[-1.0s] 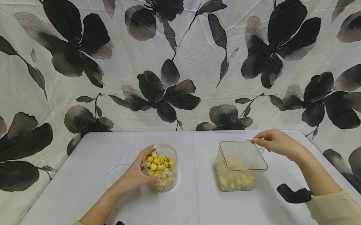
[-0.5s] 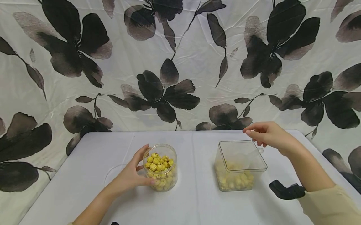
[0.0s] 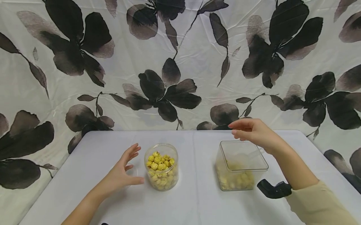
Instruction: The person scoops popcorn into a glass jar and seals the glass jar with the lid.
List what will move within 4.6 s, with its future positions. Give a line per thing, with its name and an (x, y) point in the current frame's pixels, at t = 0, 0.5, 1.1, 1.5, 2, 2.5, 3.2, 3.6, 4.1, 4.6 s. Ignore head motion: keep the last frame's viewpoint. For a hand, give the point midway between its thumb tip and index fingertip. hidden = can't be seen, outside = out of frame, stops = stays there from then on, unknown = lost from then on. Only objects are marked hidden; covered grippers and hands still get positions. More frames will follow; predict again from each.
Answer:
clear round jar lid: (122, 178) (122, 178) (122, 178) (122, 178) (122, 178) (121, 177) (123, 176) (126, 175) (127, 170) (122, 165)
left hand: (138, 159) (119, 158) (106, 167) (109, 172) (113, 175) (116, 175) (118, 173) (121, 170) (123, 165) (120, 160)
right hand: (225, 129) (208, 131) (184, 138) (174, 146) (168, 155) (163, 159) stops

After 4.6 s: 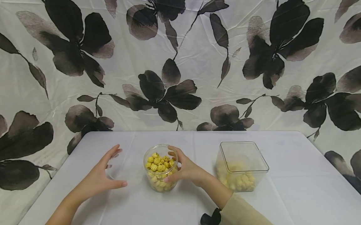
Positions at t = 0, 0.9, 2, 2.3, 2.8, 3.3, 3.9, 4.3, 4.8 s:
clear round jar lid: (122, 166) (119, 159) (152, 150) (160, 153) (162, 156) stops
left hand: (120, 161) (120, 154) (153, 148) (162, 152) (166, 157) unknown

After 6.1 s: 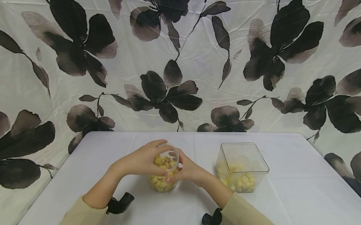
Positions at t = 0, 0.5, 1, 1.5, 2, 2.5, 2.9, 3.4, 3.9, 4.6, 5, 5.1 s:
left hand: (167, 160) (168, 153) (168, 152) (167, 156) (166, 153) (166, 157) (167, 154) (167, 157) (168, 154) (168, 159) stops

